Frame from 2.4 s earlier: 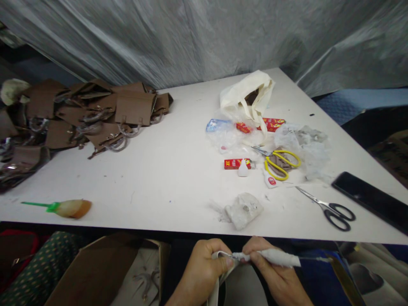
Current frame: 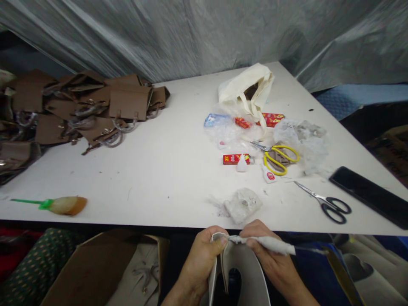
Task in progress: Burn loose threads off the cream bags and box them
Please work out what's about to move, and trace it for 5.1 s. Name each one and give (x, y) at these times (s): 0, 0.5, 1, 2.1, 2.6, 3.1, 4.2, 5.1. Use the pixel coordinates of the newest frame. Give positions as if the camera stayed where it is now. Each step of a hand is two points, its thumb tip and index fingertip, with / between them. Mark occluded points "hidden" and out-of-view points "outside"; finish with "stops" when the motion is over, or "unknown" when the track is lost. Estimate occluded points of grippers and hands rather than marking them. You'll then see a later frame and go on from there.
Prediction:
cream leather bag: (237, 274) (238, 290) outside outside outside outside outside outside
white-wrapped thread burner tool: (269, 244) (296, 274) outside outside hidden hidden outside (273, 305)
left hand: (230, 238)/(226, 241) (229, 251)/(224, 253) (206, 277)/(201, 273) outside outside outside outside (214, 305)/(211, 302)
right hand: (246, 240)/(241, 244) (267, 249)/(257, 237) (263, 283)/(259, 281) outside unknown

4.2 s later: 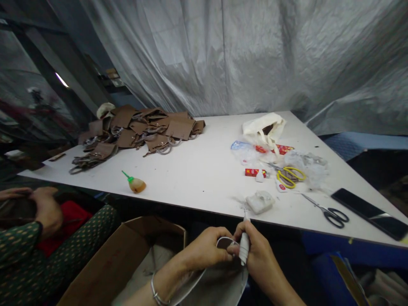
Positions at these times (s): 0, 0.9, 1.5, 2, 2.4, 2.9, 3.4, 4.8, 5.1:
cream leather bag: (218, 279) (235, 248) (248, 232) (250, 231) (251, 232) (253, 235) (253, 234) (248, 230) (249, 231)
white-wrapped thread burner tool: (244, 244) (279, 232) (288, 210) (288, 206) (288, 205) (281, 209) (281, 213) (278, 207) (277, 210)
left hand: (232, 261)/(236, 249) (245, 231)/(241, 234) (253, 218)/(252, 222) (255, 219)/(254, 222) (255, 220)/(254, 223) (256, 222)/(255, 225) (256, 221)/(253, 224) (254, 215)/(250, 219) (255, 215)/(250, 217)
right hand: (235, 248)/(238, 243) (264, 221)/(261, 212) (273, 202)/(271, 207) (272, 199)/(270, 205) (272, 199)/(270, 205) (268, 205)/(265, 216) (265, 209)/(264, 220) (265, 203)/(263, 215) (264, 207)/(264, 219)

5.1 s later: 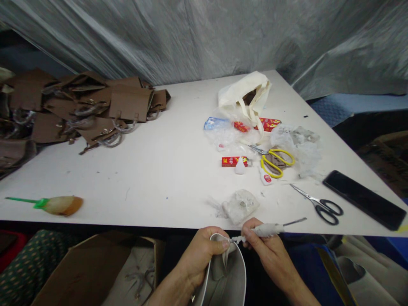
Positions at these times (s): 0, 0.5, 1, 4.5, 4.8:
cream leather bag: (223, 275) (222, 276) (224, 283) hidden hidden
white-wrapped thread burner tool: (263, 231) (287, 302) (257, 300) hidden outside
left hand: (232, 245)/(227, 242) (230, 257)/(226, 252) (233, 283)/(230, 280) outside unknown
right hand: (245, 230)/(245, 245) (258, 286)/(249, 281) (228, 299)/(233, 282) unknown

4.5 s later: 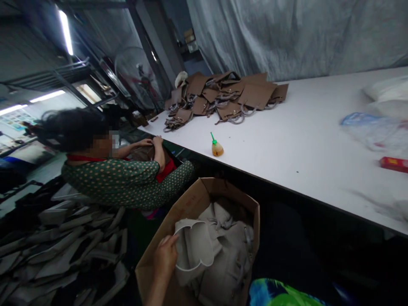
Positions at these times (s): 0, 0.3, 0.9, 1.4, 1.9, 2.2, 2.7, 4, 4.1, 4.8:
cream leather bag: (195, 248) (217, 258) outside outside (407, 249) (392, 233) outside outside outside outside
left hand: (174, 240)/(181, 236) (195, 231)/(200, 231) outside outside outside outside/(389, 217) outside outside outside outside

